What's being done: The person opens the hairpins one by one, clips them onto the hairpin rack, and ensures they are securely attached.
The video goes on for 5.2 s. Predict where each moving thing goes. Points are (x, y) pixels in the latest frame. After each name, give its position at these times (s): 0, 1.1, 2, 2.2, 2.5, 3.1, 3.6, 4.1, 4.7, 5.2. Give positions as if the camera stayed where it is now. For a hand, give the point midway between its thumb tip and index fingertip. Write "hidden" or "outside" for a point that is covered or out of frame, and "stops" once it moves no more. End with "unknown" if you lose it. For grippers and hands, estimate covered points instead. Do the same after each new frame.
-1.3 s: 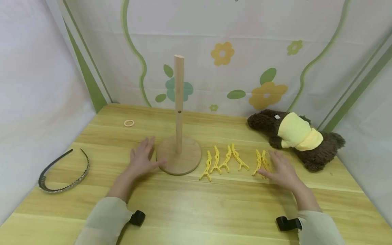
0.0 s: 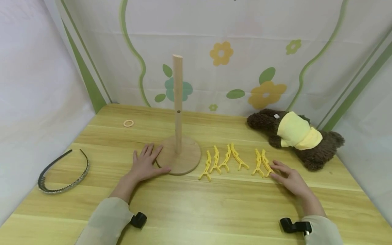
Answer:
yellow hair clip: (266, 163) (271, 161) (272, 160) (266, 156) (254, 152) (214, 144) (190, 147) (182, 148) stops
right hand: (272, 171) (277, 170) (282, 164) (277, 161) (266, 155) (224, 145) (200, 146) (192, 146) (191, 146) (204, 144)

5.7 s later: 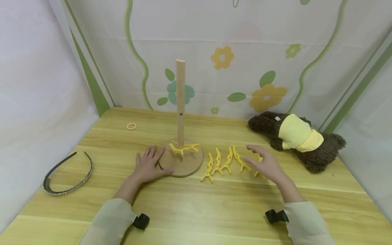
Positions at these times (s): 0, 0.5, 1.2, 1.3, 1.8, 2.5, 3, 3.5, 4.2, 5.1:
yellow hair clip: (260, 161) (260, 161) (261, 163) (261, 163) (261, 163) (264, 160) (251, 151) (222, 142) (189, 140) (183, 141)
right hand: (245, 153) (266, 162) (267, 171) (266, 171) (263, 172) (272, 168) (261, 159) (231, 148) (197, 143) (192, 143)

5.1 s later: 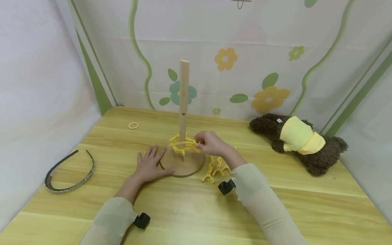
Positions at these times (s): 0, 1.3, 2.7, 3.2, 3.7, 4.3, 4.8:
yellow hair clip: (239, 160) (239, 160) (241, 159) (247, 157) (240, 154) (212, 139) (191, 136)
right hand: (194, 143) (236, 156) (247, 168) (256, 162) (252, 155) (223, 138) (202, 134)

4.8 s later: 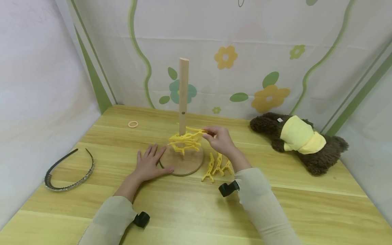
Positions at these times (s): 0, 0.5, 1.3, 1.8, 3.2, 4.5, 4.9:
yellow hair clip: (228, 165) (228, 165) (228, 165) (228, 165) (231, 160) (233, 158) (238, 157)
right hand: (202, 133) (195, 132) (196, 131) (222, 139) (234, 169) (236, 169) (242, 165)

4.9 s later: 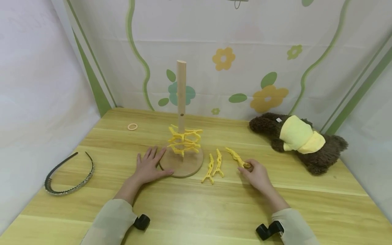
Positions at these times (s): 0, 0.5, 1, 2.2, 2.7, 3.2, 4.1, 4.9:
yellow hair clip: (237, 158) (236, 150) (224, 130) (185, 125) stops
right hand: (242, 166) (246, 155) (234, 135) (197, 128) (197, 129) (203, 126) (223, 163) (225, 171)

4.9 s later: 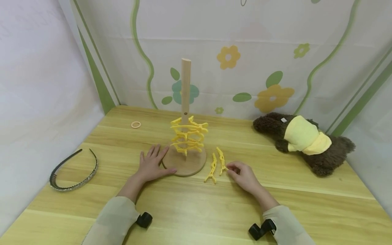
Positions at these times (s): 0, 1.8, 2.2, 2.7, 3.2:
yellow hair clip: (222, 161) (240, 139) (228, 121) (203, 115) (189, 113)
right hand: (227, 171) (249, 144) (241, 127) (213, 119) (201, 117)

